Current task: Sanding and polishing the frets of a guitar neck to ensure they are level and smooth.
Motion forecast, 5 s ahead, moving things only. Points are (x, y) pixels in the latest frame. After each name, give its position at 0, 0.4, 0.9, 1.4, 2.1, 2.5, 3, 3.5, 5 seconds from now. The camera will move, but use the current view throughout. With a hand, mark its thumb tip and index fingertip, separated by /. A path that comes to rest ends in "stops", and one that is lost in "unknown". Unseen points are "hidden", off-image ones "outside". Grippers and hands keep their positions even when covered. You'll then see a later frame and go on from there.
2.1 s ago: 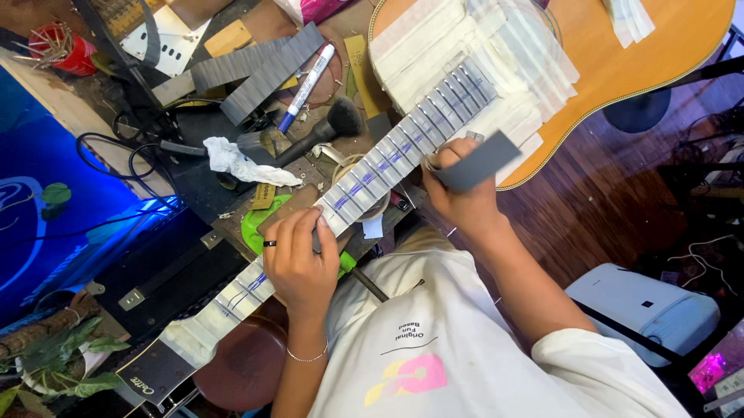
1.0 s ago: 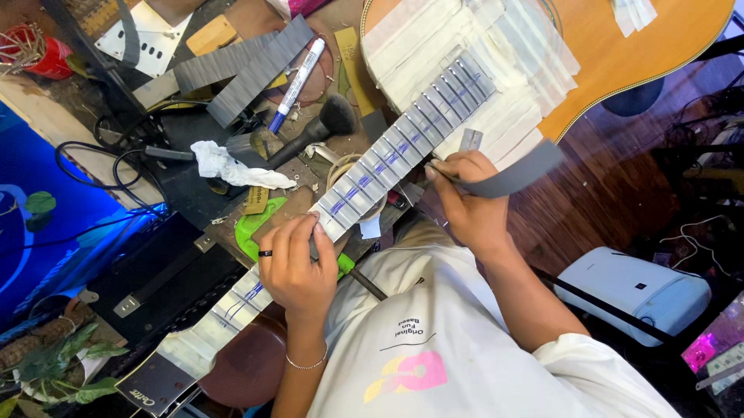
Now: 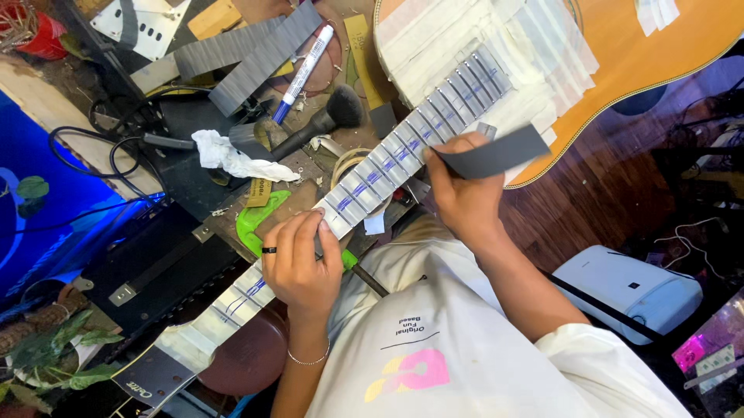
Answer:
gray sandpaper strip with yellow backing: (491, 158) (497, 145) (472, 103) (449, 69) (482, 152) (492, 157) (468, 98) (441, 69) (495, 128)
right hand: (424, 149)/(431, 152) (427, 154)/(439, 149) (409, 129)/(431, 149) (408, 134)/(427, 132) (431, 155)/(444, 156) (431, 159)/(449, 153) (414, 140)/(433, 137) (402, 135)/(426, 138) (427, 158)/(445, 154)

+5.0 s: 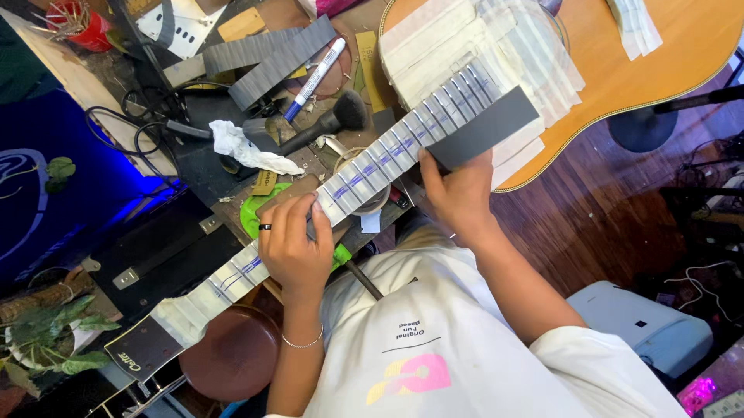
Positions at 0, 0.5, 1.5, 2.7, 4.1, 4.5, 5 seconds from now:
gray sandpaper strip with yellow backing: (481, 131) (512, 166) (431, 91) (411, 90) (471, 165) (457, 165) (432, 155)
right hand: (418, 156)/(436, 154) (439, 168)/(448, 166) (407, 143)/(426, 141) (410, 142)/(421, 143) (424, 169)/(439, 162) (424, 168)/(431, 162) (422, 161)/(431, 153)

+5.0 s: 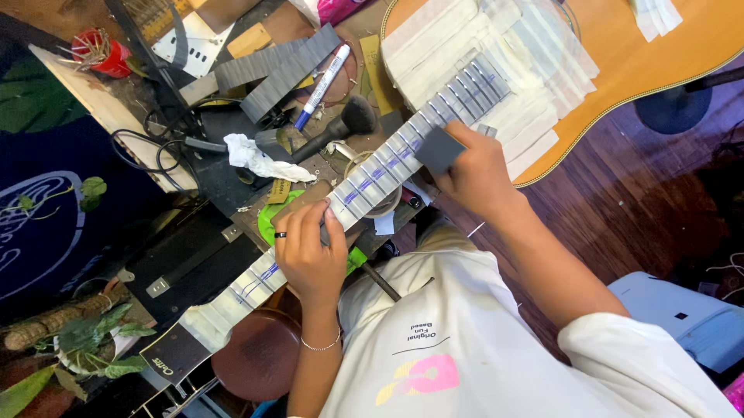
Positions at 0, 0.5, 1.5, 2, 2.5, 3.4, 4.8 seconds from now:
gray sandpaper strip with yellow backing: (439, 151) (420, 133) (429, 99) (475, 146) (447, 135) (411, 112) (486, 149)
right hand: (430, 158)/(438, 150) (422, 148)/(432, 139) (423, 145)/(432, 146) (432, 162)/(446, 156) (426, 154)/(436, 147) (415, 140)/(429, 137) (427, 152)/(432, 150)

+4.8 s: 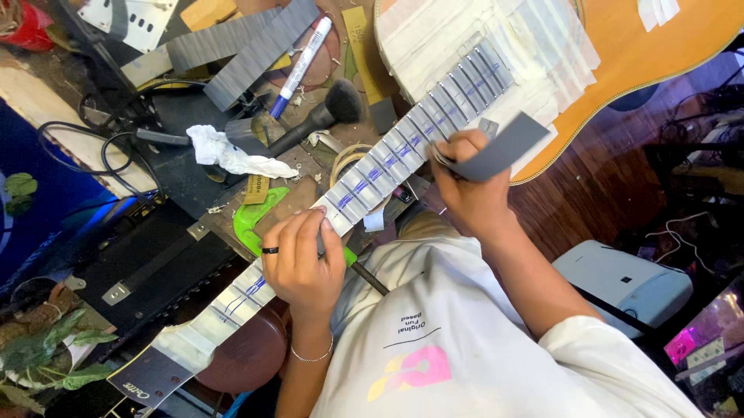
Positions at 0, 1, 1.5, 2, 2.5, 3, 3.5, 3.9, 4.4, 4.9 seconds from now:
gray sandpaper strip with yellow backing: (498, 152) (450, 108) (541, 182) (506, 148) (464, 88) (475, 88) (465, 71) (476, 91) (500, 130) (522, 161)
right hand: (432, 152)/(439, 151) (417, 136)/(428, 126) (452, 170)/(460, 170) (434, 154)/(439, 154) (414, 132)/(433, 139) (411, 128)/(429, 138) (399, 116)/(418, 115) (415, 136)/(436, 146) (429, 150)/(450, 148) (451, 165)/(461, 161)

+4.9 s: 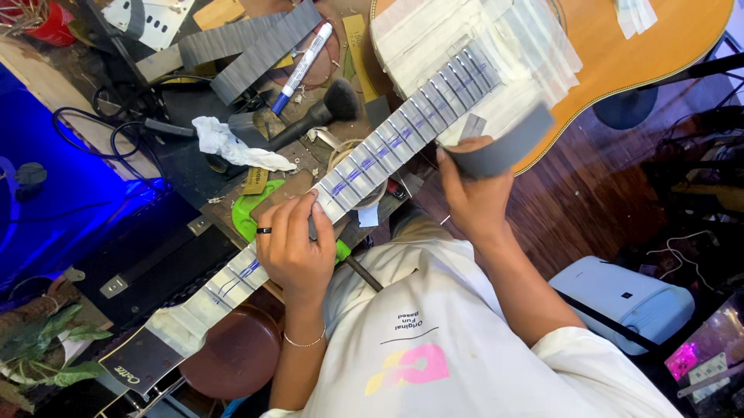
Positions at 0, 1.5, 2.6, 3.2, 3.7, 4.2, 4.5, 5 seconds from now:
gray sandpaper strip with yellow backing: (505, 152) (490, 160) (433, 79) (502, 156) (553, 174) (576, 176) (585, 196) (597, 219)
left hand: (311, 203)/(315, 193) (312, 202)/(314, 194) (316, 206)/(319, 196) (316, 203)/(318, 195) (439, 219)/(437, 212) (510, 215)/(494, 204) (526, 223)/(510, 211) (535, 240)/(520, 229)
right hand: (438, 156)/(448, 153) (435, 158)/(445, 156) (411, 133)/(422, 128) (457, 208)/(472, 210) (479, 198)/(482, 205) (527, 213)/(520, 206) (545, 240)/(537, 212) (548, 256)/(541, 233)

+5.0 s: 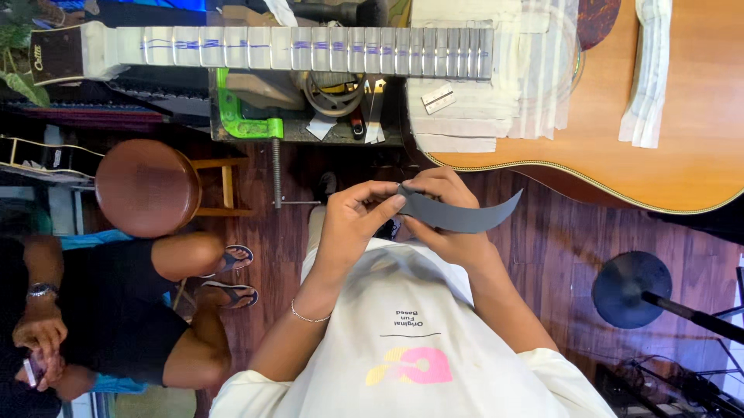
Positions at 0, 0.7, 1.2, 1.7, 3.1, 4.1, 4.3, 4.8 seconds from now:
gray sandpaper strip with yellow backing: (463, 218) (448, 230) (402, 268) (408, 170) (439, 161) (449, 181) (454, 176) (425, 156)
left hand: (404, 199)/(402, 187) (391, 215)/(390, 197) (363, 184)/(366, 176) (338, 155)/(343, 143) (359, 162)/(361, 145) (382, 162)/(375, 110) (383, 161)/(377, 113) (360, 138)/(356, 107)
right hand: (401, 214)/(407, 184) (384, 221)/(393, 196) (362, 200)/(367, 176) (342, 183)/(356, 141) (369, 149)/(367, 150) (395, 147)/(397, 149) (391, 147)/(393, 146) (360, 126)/(367, 124)

